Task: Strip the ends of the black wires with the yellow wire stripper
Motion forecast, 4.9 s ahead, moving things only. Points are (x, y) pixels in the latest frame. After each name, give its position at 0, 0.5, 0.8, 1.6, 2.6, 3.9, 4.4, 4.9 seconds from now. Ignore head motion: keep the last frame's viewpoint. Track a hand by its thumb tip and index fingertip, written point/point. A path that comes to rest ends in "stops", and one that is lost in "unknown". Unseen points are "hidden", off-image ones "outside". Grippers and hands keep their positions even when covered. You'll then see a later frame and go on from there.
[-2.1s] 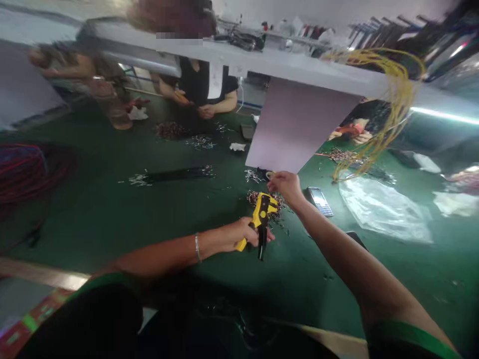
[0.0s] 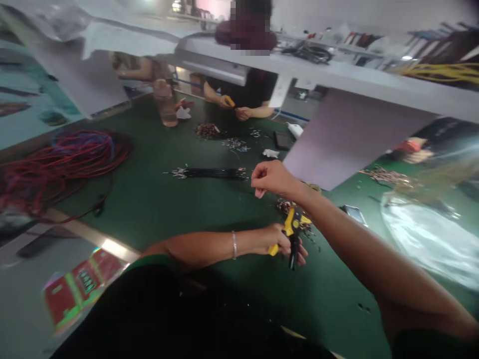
yellow and black wire stripper: (292, 229) (299, 217) (300, 214) (302, 213) (303, 216) (303, 221) stops
thin black wire: hidden (358, 200) (365, 207) (408, 247) (431, 263) (407, 322) (388, 325) (378, 324)
left hand: (288, 253)/(301, 245) (292, 241)/(306, 236) (294, 239)/(307, 234) (294, 241)/(308, 233) (298, 244)/(312, 235) (298, 254)/(313, 236) (297, 255)/(311, 240) (302, 254)/(308, 243)
right hand: (253, 186)/(253, 185) (341, 224)/(344, 226) (343, 223)/(343, 227) (353, 235)/(347, 238) (373, 238)/(366, 243) (354, 260)/(349, 254) (348, 264)/(341, 260) (346, 268)/(336, 264)

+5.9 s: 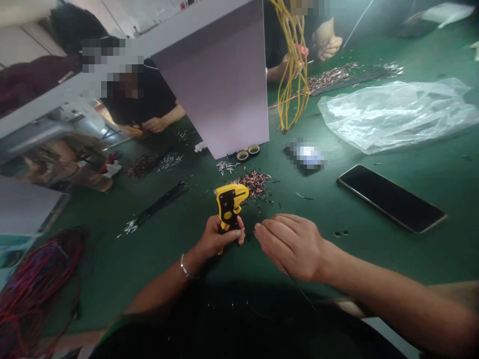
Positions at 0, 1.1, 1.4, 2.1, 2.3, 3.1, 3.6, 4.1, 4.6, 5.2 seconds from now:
thin black wire: (296, 282) (317, 185) (312, 187) (308, 191) (307, 190) (306, 190) (306, 190) (308, 188) (306, 189) (299, 185)
left hand: (243, 233)/(241, 230) (230, 253)/(247, 237) (229, 253)/(245, 234) (234, 252)/(244, 237) (236, 250)/(243, 237) (239, 248)/(242, 239) (241, 246)/(242, 236) (240, 246)/(243, 234) (242, 243)/(242, 237) (239, 232)/(233, 233)
right hand: (260, 240)/(253, 241) (274, 190)/(278, 198) (274, 191)/(278, 198) (269, 194)/(272, 202) (269, 193)/(272, 200) (269, 192)/(272, 199) (270, 192)/(272, 199) (270, 191)/(273, 199) (270, 193)/(272, 200) (272, 187)/(274, 194)

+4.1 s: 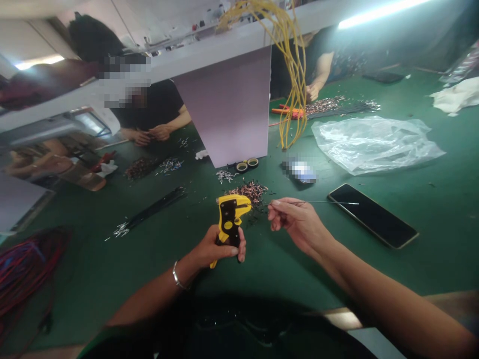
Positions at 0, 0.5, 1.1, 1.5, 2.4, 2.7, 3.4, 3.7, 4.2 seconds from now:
yellow and black wire stripper: (228, 224) (229, 225) (224, 217) (223, 215) (225, 214) stops
thin black wire: (305, 201) (304, 202) (298, 198) (301, 191) (307, 191) stops
left hand: (239, 253)/(242, 242) (242, 250)/(241, 245) (239, 239)/(232, 240) (236, 240)/(236, 233) (232, 242)/(240, 229) (227, 241)/(241, 225) (224, 257)/(247, 221) (227, 251)/(246, 220) (227, 251)/(247, 217)
right hand: (271, 202)/(273, 209) (271, 203)/(272, 210) (273, 199)/(274, 205) (276, 194)/(278, 201) (275, 195)/(277, 202) (277, 192)/(279, 200) (282, 188)/(282, 196) stops

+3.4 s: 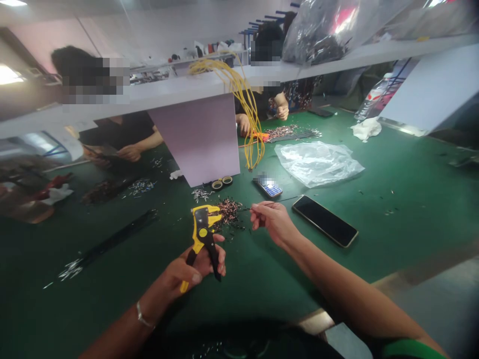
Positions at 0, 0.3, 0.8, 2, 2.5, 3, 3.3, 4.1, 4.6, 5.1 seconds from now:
thin black wire: (275, 202) (273, 203) (275, 204) (270, 210) (270, 214) (272, 212) (273, 211) (274, 209) (270, 211) (270, 211)
left hand: (199, 282)/(222, 240) (202, 275)/(221, 239) (202, 275)/(222, 236) (202, 281)/(223, 239) (203, 283)/(225, 241) (202, 284)/(223, 241) (201, 282)/(223, 240) (198, 284)/(222, 247) (195, 285)/(219, 258) (196, 284)/(216, 260)
right hand: (251, 205)/(253, 212) (252, 205)/(254, 212) (253, 207)/(255, 214) (250, 218)/(253, 225) (252, 217)/(254, 223) (252, 216)/(255, 224) (253, 214)/(255, 222) stops

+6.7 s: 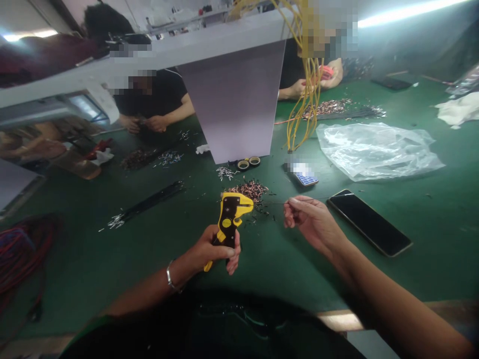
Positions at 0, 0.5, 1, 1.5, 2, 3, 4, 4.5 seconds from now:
yellow and black wire stripper: (227, 222) (230, 222) (222, 213) (225, 213) (227, 217) (232, 221) (229, 222) (229, 217)
thin black wire: (303, 201) (309, 205) (309, 203) (314, 207) (338, 245) (318, 286) (315, 286) (321, 209)
left hand: (238, 255)/(236, 249) (237, 255)/(234, 249) (229, 244)/(233, 231) (228, 249)/(238, 230) (231, 252)/(241, 232) (239, 254)/(245, 239) (242, 243)/(236, 244) (230, 252)/(242, 235)
right hand: (288, 200)/(289, 207) (286, 201)/(287, 207) (287, 200)/(288, 208) (284, 206)/(284, 212) (281, 222)/(277, 227) (269, 244)/(260, 240) (267, 246)/(258, 244) (287, 204)/(286, 213)

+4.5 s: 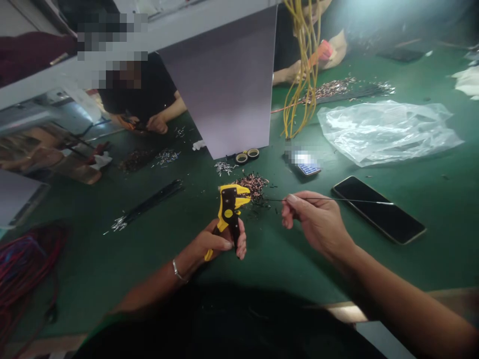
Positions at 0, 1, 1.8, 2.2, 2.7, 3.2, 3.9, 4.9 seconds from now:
thin black wire: (325, 199) (307, 200) (306, 201) (304, 202) (305, 202) (303, 202) (304, 201) (312, 198)
left hand: (231, 250)/(243, 232) (227, 262)/(246, 244) (229, 259)/(245, 244) (231, 259)/(245, 243) (229, 258)/(243, 244) (232, 257)/(243, 243) (237, 250)/(240, 245) (228, 246)/(241, 231)
right hand: (287, 197)/(287, 206) (280, 200)/(281, 209) (278, 201)/(280, 210) (277, 202)/(279, 211) (278, 202)/(280, 211) (277, 202)/(279, 211) (277, 202)/(279, 211) (282, 198)/(284, 206)

